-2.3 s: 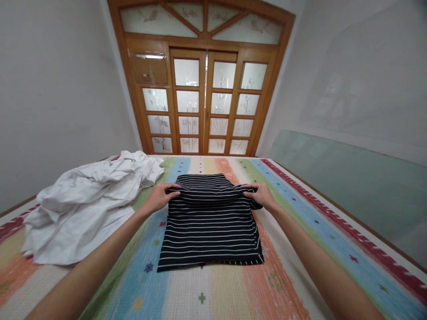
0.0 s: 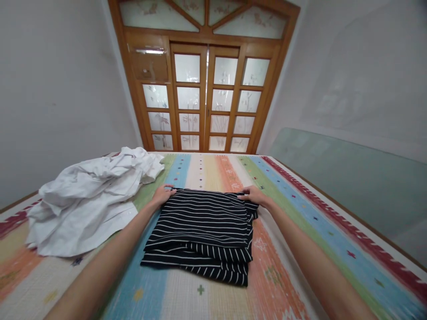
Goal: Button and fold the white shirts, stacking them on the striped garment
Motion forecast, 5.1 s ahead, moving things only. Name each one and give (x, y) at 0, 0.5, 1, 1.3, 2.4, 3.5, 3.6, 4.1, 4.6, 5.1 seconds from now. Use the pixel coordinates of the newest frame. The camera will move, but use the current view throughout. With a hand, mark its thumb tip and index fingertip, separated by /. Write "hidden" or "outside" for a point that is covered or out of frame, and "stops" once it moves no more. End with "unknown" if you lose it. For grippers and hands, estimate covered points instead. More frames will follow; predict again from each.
black and white striped garment: (204, 229) (203, 229) (205, 229) (205, 230) (208, 218) (208, 220) (208, 220) (208, 227) stops
left hand: (179, 190)/(174, 188) (186, 197)/(185, 192) (192, 262)/(205, 231) (189, 252)/(202, 232) (186, 238)/(204, 227) (173, 252)/(195, 239) (177, 258)/(196, 242) (203, 195)/(203, 187) (203, 199)/(200, 189) (188, 195)/(184, 186)
right hand: (235, 197)/(238, 198) (249, 183)/(247, 187) (246, 208)/(244, 194) (255, 210)/(244, 199) (227, 247)/(213, 234) (238, 269)/(220, 248) (237, 282)/(219, 254) (208, 204)/(213, 190) (222, 203)/(227, 191) (233, 199)/(241, 190)

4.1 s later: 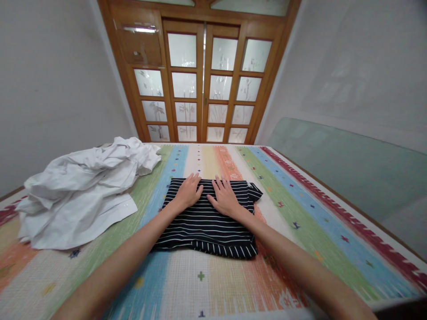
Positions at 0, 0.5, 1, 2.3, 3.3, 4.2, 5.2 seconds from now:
black and white striped garment: (207, 219) (208, 217) (205, 216) (210, 205) (226, 221) (227, 214) (258, 181)
left hand: (201, 187)/(201, 180) (201, 191)/(199, 181) (186, 188)/(182, 179) (183, 191)/(184, 191) (208, 223)/(214, 208) (204, 216)/(206, 196) (204, 218)/(205, 206)
right hand: (207, 197)/(211, 182) (221, 195)/(225, 183) (232, 190)/(239, 182) (248, 215)/(229, 208) (227, 201)/(233, 189) (219, 219)/(222, 200) (258, 185)/(250, 184)

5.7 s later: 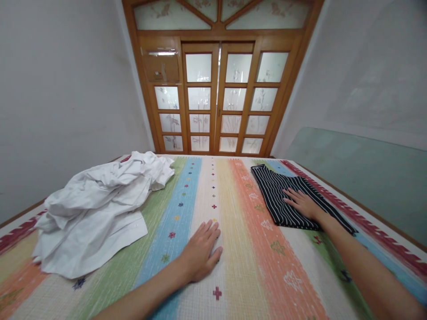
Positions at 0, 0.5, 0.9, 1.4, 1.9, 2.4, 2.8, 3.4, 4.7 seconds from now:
black and white striped garment: (290, 198) (292, 196) (294, 196) (301, 199) (308, 204) stops
left hand: (222, 251)/(223, 234) (221, 251)/(223, 233) (221, 251)/(223, 234) (222, 251)/(223, 234) (221, 251)/(222, 233) (222, 251)/(222, 234) (221, 251)/(222, 235) (190, 217)/(191, 211) unknown
right hand: (293, 203)/(282, 201) (294, 201)/(285, 200) (288, 199)/(284, 193) (270, 203)/(270, 193) (274, 208)/(271, 202) (278, 213)/(276, 202) (276, 214)/(276, 203) (271, 217)/(269, 204) (270, 217)/(268, 206)

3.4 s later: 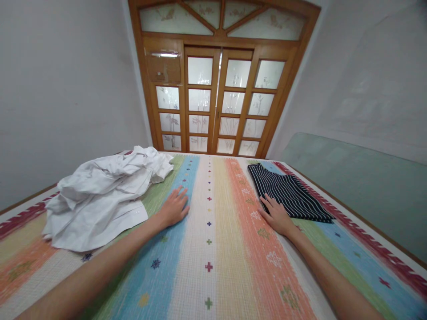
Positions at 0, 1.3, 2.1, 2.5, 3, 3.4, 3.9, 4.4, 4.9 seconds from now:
white shirt: (105, 193) hidden (204, 200) (200, 200) (202, 204) (198, 210) (201, 207) (210, 204) (220, 196)
right hand: (260, 209)/(259, 199) (259, 209)/(258, 200) (263, 211)/(257, 200) (267, 205)/(256, 196) (228, 192)/(222, 188) (197, 186)/(188, 180) (215, 199)/(212, 198) (233, 187)/(231, 188) (276, 161)/(278, 164)

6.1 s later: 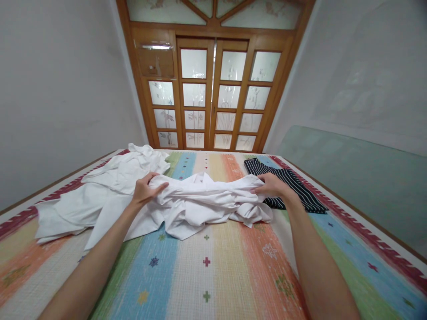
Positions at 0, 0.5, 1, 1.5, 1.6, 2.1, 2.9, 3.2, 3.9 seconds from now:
white shirt: (204, 201) (201, 202) (201, 212) (207, 218) (208, 223) (210, 214) (207, 216) (204, 213) (207, 212)
left hand: (168, 183)/(161, 178) (169, 191)/(167, 194) (176, 196)/(169, 192) (156, 198)/(161, 194) (151, 197)/(155, 196) (165, 168)/(161, 168) (175, 178)/(176, 176) (173, 177)/(173, 176) (171, 174)/(171, 174)
right hand: (253, 192)/(254, 189) (238, 197)/(240, 197) (225, 217)/(226, 216) (252, 194)/(248, 194) (252, 203)/(254, 206) (252, 177)/(249, 183) (206, 180)/(208, 176) (216, 181)/(216, 176) (220, 180)/(215, 176)

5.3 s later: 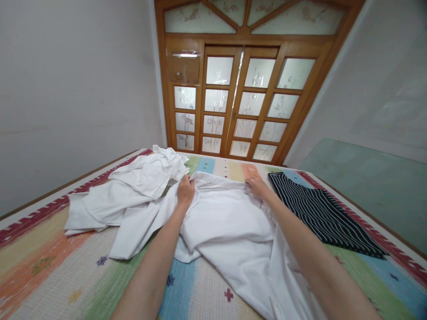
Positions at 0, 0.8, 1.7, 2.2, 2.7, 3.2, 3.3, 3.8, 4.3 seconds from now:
white shirt: (228, 224) (232, 225) (226, 226) (226, 228) (223, 225) (229, 230) (230, 231) (239, 232) (240, 234)
left hand: (192, 180)/(192, 179) (190, 180)/(190, 178) (195, 182)/(194, 182) (199, 180)/(198, 180) (212, 186)/(214, 189) (182, 211)/(183, 210) (176, 216)/(176, 215) (186, 232)/(182, 223) (197, 253)/(199, 220)
right hand: (251, 186)/(246, 186) (258, 193)/(255, 192) (222, 186)/(222, 184) unknown

